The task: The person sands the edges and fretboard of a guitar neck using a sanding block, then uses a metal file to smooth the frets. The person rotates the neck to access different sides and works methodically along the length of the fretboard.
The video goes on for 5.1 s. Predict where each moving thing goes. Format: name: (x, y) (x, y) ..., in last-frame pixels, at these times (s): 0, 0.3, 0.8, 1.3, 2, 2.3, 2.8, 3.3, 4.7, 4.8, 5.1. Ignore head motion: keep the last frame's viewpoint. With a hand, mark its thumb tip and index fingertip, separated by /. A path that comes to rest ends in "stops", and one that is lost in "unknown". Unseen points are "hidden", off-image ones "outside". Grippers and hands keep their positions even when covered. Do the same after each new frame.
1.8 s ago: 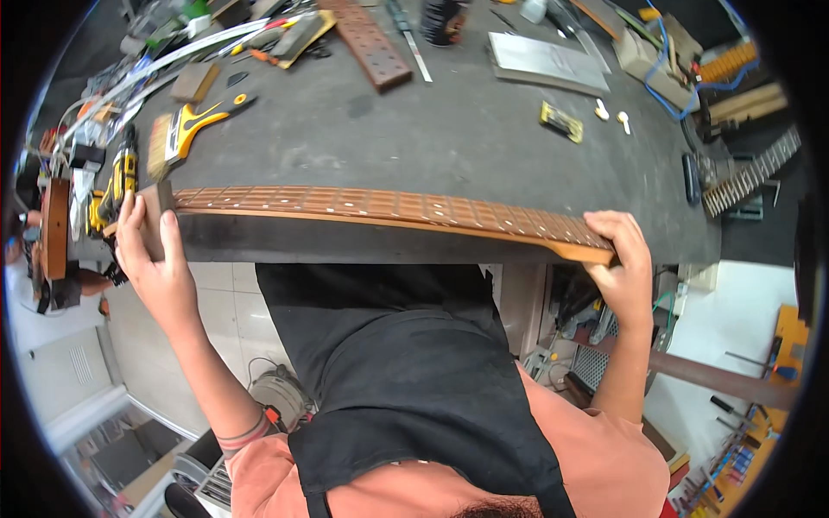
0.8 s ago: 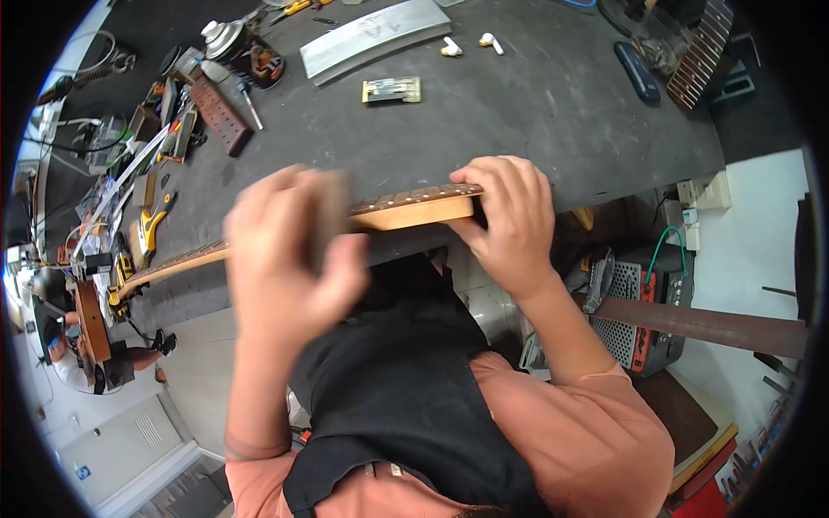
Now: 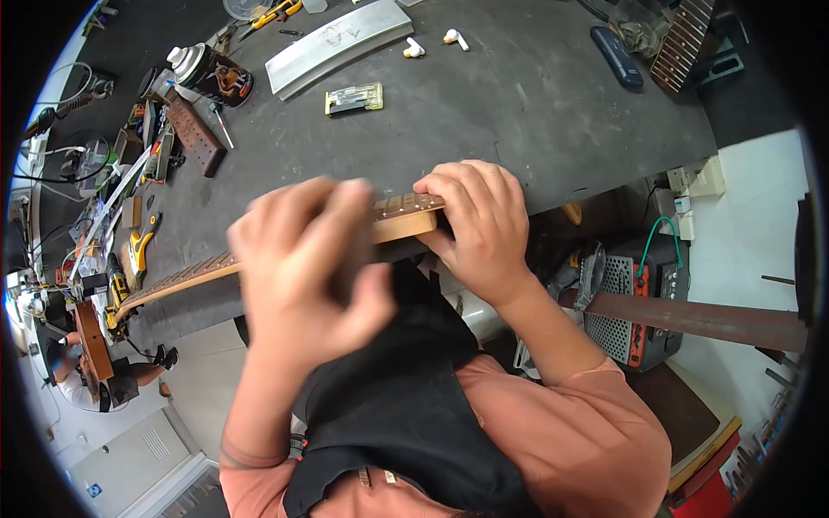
wooden guitar neck: (228, 265) (270, 249) (233, 263) (225, 260) (199, 266) (238, 252) (264, 247) (243, 268) (208, 275) (208, 275) (202, 275)
brown sanding block with green edge: (358, 246) (453, 230) (368, 249) (346, 246) (218, 243) (181, 242) (139, 242) (163, 212) stops
left hand: (376, 272)/(360, 191) (457, 254)/(459, 169) (374, 271)/(358, 191) (335, 271)/(307, 202) (255, 274)/(233, 231) (314, 262)/(290, 204) (141, 244)/(131, 227) (294, 282)/(266, 237) (155, 307)/(135, 290) stops
right hand: (421, 219)/(426, 184) (420, 222)/(426, 183) (418, 219)/(430, 181) (427, 207)/(442, 178) (429, 210)/(458, 176) (430, 204)/(452, 174) (428, 209)/(455, 176) (432, 210)/(465, 175) (445, 216)/(488, 172) (446, 217)/(488, 172) (454, 213)/(494, 170)

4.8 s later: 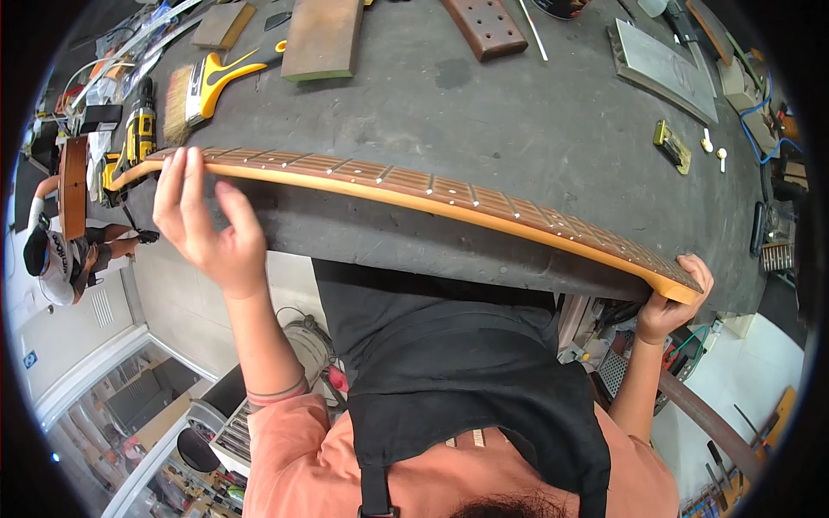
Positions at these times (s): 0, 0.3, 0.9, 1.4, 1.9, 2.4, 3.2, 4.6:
wooden guitar neck: (399, 189) (378, 179) (362, 172) (352, 171) (339, 162) (353, 185) (378, 187) (317, 211)
left hand: (216, 183)/(196, 144) (199, 180)/(180, 143) (195, 179)/(176, 142) (179, 177)/(157, 144) (204, 186)/(183, 150) (211, 189)/(180, 164) (221, 185)/(222, 159) (205, 213)/(178, 195)
right hand: (660, 280)/(683, 259) (663, 279)/(685, 259) (667, 275)/(688, 259) (668, 277)/(688, 258) (673, 275)/(691, 257) (667, 282)/(695, 260) (579, 262)/(599, 198) (577, 254)/(592, 231)

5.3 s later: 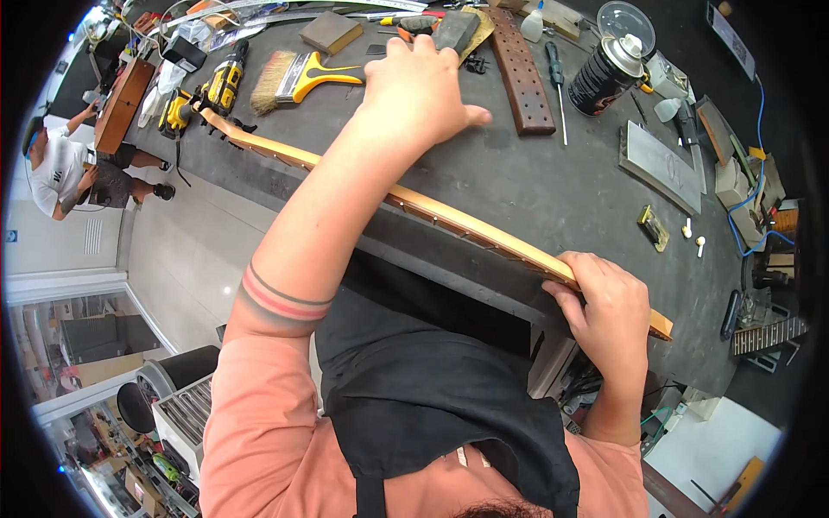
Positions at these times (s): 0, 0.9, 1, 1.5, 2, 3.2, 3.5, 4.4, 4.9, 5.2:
wooden guitar neck: (417, 205) (353, 164) (383, 180) (403, 182) (378, 174) (408, 201) (449, 226) (551, 274) (563, 279) (528, 265)
brown sanding block with green edge: hidden (380, 182) (267, 163) (309, 171) (261, 157) (346, 198) (274, 180) (621, 336) (628, 344) (596, 331)
left hand: (469, 107)/(438, 59) (355, 226)/(349, 180) (289, 193)/(268, 148) (295, 203)/(279, 155) (257, 185)/(238, 145) (353, 229)/(334, 171) (308, 219)/(264, 150) (585, 369)/(644, 341) (592, 374)/(656, 351) (580, 365)/(641, 341)
right hand: (551, 284)/(570, 268) (542, 281)/(568, 270) (545, 282)/(569, 270) (555, 286)/(574, 270) (552, 285)/(575, 271) (560, 295)/(581, 277) (627, 334)/(647, 320) (617, 320)/(650, 310) (624, 331)/(645, 317) (628, 330)/(643, 313)

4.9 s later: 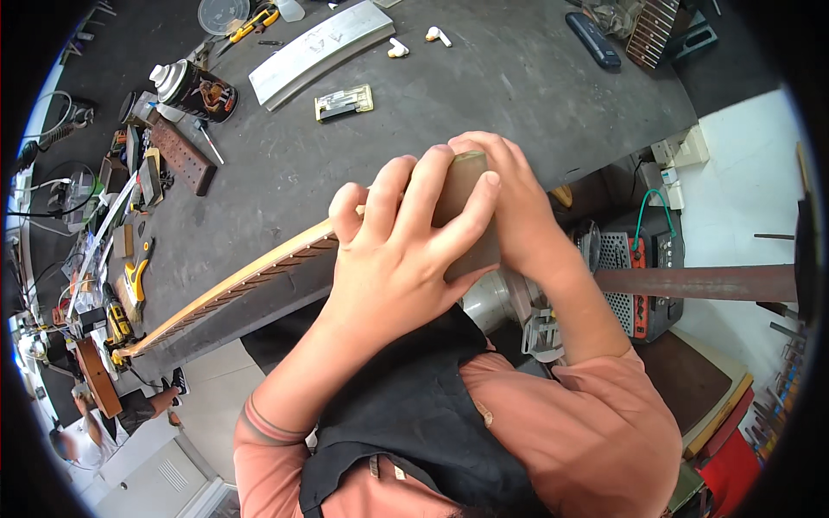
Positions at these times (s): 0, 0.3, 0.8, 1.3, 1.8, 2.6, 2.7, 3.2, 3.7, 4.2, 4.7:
wooden guitar neck: (301, 247) (264, 272) (303, 257) (296, 274) (341, 288) (351, 303) (347, 304) (336, 309) (344, 268) (330, 248) (302, 235)
brown sanding block with green edge: (466, 210) (404, 240) (189, 342) (131, 219) stops
left hand: (456, 275)/(477, 192) (422, 284)/(429, 209) (217, 347)/(153, 330) (328, 281)/(294, 216) (249, 313)/(241, 282) (241, 319)/(239, 303) (238, 322)/(236, 306) (210, 327)/(203, 313) (164, 318)/(153, 304) (171, 327)/(158, 304) (164, 313)/(146, 309)
right hand: (451, 201)/(451, 167) (458, 195)/(448, 166) (467, 193)/(466, 171) (448, 187)/(474, 168) (448, 192)/(479, 175) (453, 198)/(485, 174) (453, 198)/(486, 173) (458, 194)/(489, 173) (500, 145)/(505, 152) (472, 141)/(481, 103) (448, 123)/(460, 88)

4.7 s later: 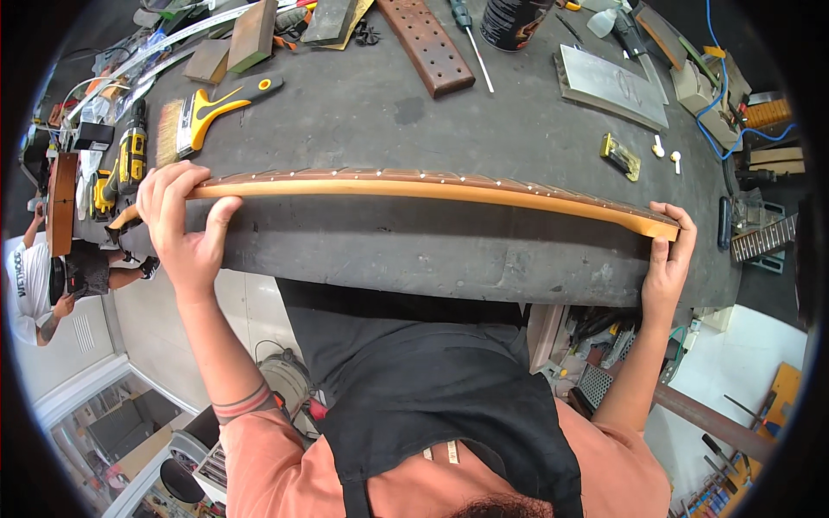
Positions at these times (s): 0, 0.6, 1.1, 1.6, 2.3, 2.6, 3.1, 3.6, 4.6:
wooden guitar neck: (395, 184) (367, 183) (395, 233) (368, 211) (382, 204) stops
left hand: (233, 190)/(207, 170) (223, 188)/(201, 167) (224, 226)/(205, 211) (196, 224)/(197, 222) (201, 224)/(210, 247) (205, 223)/(211, 247) (199, 223)/(185, 211) (191, 218)/(174, 185) (234, 73)/(224, 79)
right hand: (660, 232)/(666, 207) (668, 233)/(673, 208) (650, 265)/(671, 241) (667, 272)/(668, 259) (668, 268)/(671, 252) (669, 266)/(672, 251) (667, 268)/(669, 255) (655, 270)/(657, 259) (653, 266)/(654, 258)

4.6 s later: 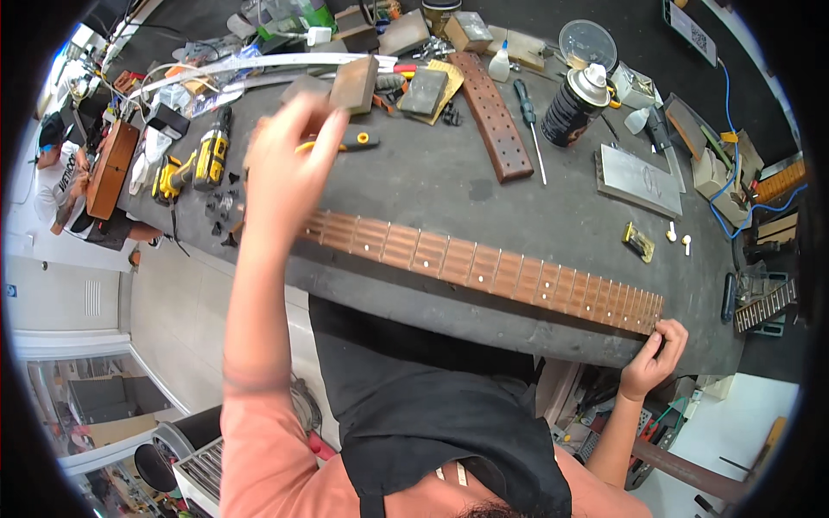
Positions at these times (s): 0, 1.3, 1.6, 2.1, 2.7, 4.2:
wooden guitar neck: (447, 259) (409, 271) stops
brown sanding block with green edge: (354, 84) (291, 228) (279, 224) (329, 238) (317, 240) (277, 228)
left hand: (338, 121)/(322, 122) (397, 284)/(374, 261) (332, 249)/(307, 232) (361, 270)/(339, 248) (312, 243)/(292, 225) (303, 251)/(298, 206)
right hand: (657, 333)/(658, 325) (524, 352)/(548, 300) (525, 352)/(551, 301) (527, 355)/(555, 302) (531, 358)/(559, 304) (525, 349)/(553, 299)

